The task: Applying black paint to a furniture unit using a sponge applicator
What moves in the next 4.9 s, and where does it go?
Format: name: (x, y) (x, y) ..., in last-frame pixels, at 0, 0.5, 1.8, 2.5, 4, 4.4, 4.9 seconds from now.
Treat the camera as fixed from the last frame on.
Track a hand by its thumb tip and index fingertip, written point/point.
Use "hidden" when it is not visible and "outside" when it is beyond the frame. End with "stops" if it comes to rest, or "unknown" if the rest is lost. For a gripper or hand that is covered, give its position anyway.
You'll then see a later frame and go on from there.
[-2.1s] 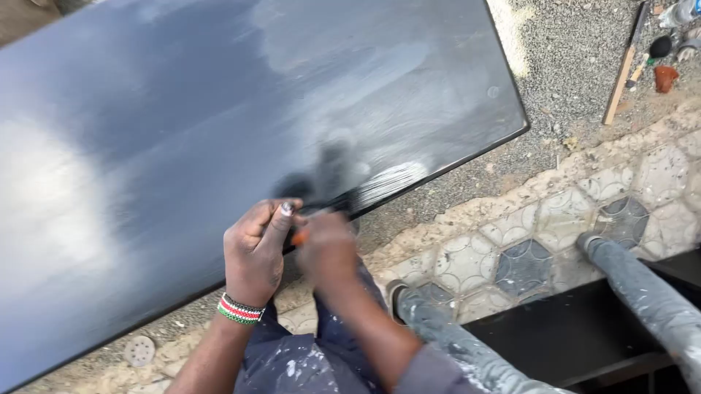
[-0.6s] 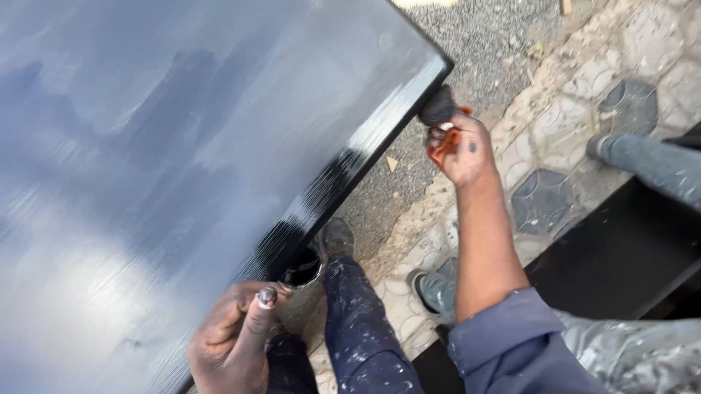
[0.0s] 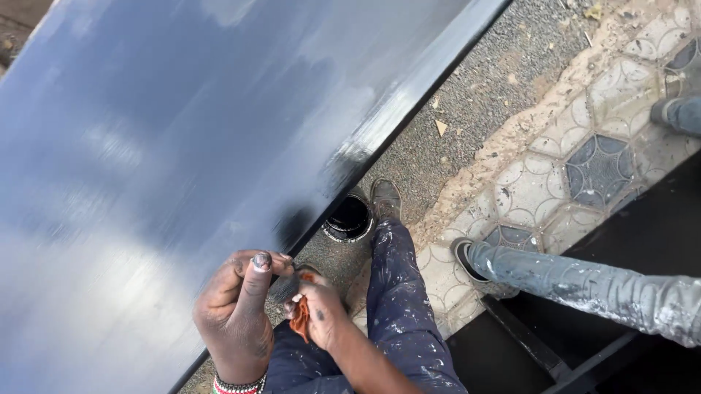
orange cloth sponge applicator with black tip: (294, 299) (415, 165) (320, 207) outside (346, 207) (344, 214) (341, 224)
left hand: (262, 256)/(282, 274) (367, 185)/(381, 210) (244, 255)/(262, 278) (296, 145)/(307, 145) (353, 265)/(341, 251) (343, 268)/(334, 255) (348, 270)/(341, 260)
right hand: (290, 286)/(288, 282) (423, 160)/(432, 166) (339, 222)/(329, 218) outside (350, 214)/(347, 208) (347, 215)/(345, 214) (348, 216)/(346, 217)

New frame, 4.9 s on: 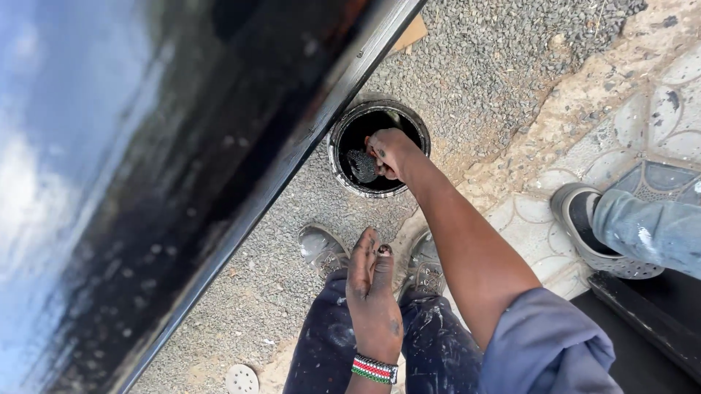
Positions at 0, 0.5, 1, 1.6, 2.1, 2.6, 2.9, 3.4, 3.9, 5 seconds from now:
orange cloth sponge applicator with black tip: (366, 163) (359, 170) (407, 145) (450, 155) hidden hidden hidden hidden hidden hidden
left hand: (385, 254)/(371, 231) (377, 250)/(371, 234) (334, 188)/(324, 188) (376, 205)/(358, 199) unknown
right hand: (377, 149)/(374, 150) (364, 154)/(364, 173) (418, 147)/(407, 140) (458, 148)/(455, 135) unknown

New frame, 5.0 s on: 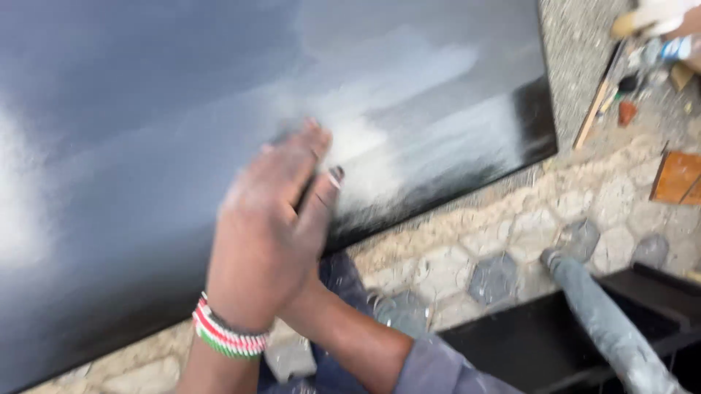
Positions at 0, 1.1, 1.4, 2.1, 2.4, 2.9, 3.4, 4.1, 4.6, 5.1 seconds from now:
orange cloth sponge applicator with black tip: hidden (558, 165) (407, 223) (293, 268) (293, 229) hidden hidden (290, 225) (271, 259) (291, 238)
left hand: (326, 168)/(326, 130) (426, 276)/(429, 265) (305, 322)/(306, 307) (268, 295)/(267, 285) (282, 283)/(278, 266) (278, 277)/(280, 264) (275, 275)/(279, 269) (271, 277)/(269, 265) (269, 278)/(264, 267) (268, 280)/(262, 267)
right hand: (326, 186)/(318, 156) (562, 158)/(567, 160) (410, 215)/(413, 224) (291, 267)/(296, 266) (291, 233)/(297, 230) (291, 227)/(293, 220) (287, 238)/(291, 232) (278, 234)/(285, 230) (271, 260)/(275, 260) (292, 240)/(290, 241)

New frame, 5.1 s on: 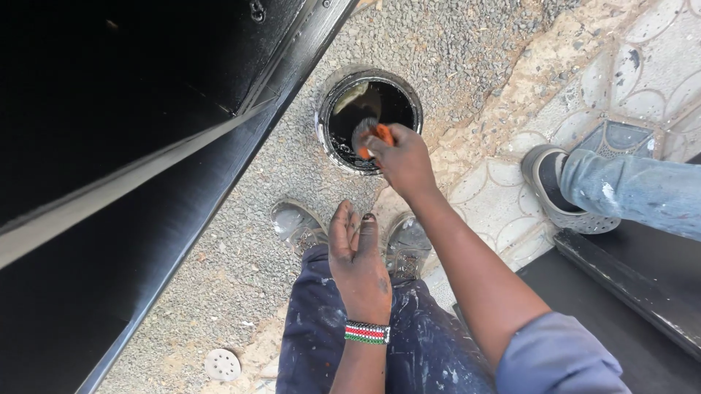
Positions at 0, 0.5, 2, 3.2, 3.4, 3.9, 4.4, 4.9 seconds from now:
orange cloth sponge applicator with black tip: (371, 137) (357, 111) (365, 173) (361, 126) (355, 118) (351, 119) (351, 149) (356, 158)
left hand: (366, 222)/(346, 203) (367, 226)/(345, 202) (376, 221)/(358, 204) (373, 222)/(352, 202) (373, 221)/(354, 200) (370, 223)/(353, 203) (368, 221)/(353, 201) (351, 212)/(348, 199)
right hand: (373, 138)/(371, 142) (362, 122)/(365, 120) (366, 186)/(373, 170) (362, 144)/(367, 134) (361, 133)/(363, 121) (353, 123)/(354, 131) (355, 151)/(344, 143) (353, 145)/(360, 149)

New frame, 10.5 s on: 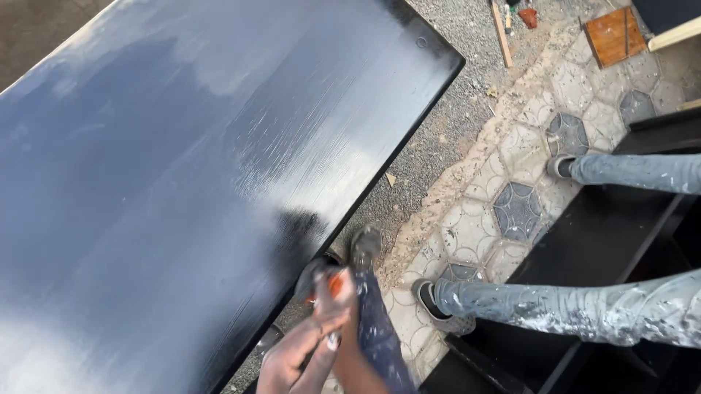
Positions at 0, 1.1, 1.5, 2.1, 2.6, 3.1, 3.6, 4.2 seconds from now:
orange cloth sponge applicator with black tip: (326, 281) (320, 268) (317, 268) (318, 282) (315, 283) (383, 283) (373, 167) (315, 30)
left hand: (332, 343)/(347, 317) (324, 326)/(315, 310) (321, 321)/(311, 308) (325, 318)/(319, 307) (324, 317)/(318, 308) (338, 311)/(348, 309) (174, 306)/(202, 310) (118, 101)/(134, 92)
right hand: (353, 305)/(349, 295) (324, 277)/(323, 273) (323, 275)/(321, 271) (326, 276)/(321, 279) (319, 277)/(318, 284) (383, 272)/(383, 280) (374, 165)/(358, 139) (320, 29)/(323, 31)

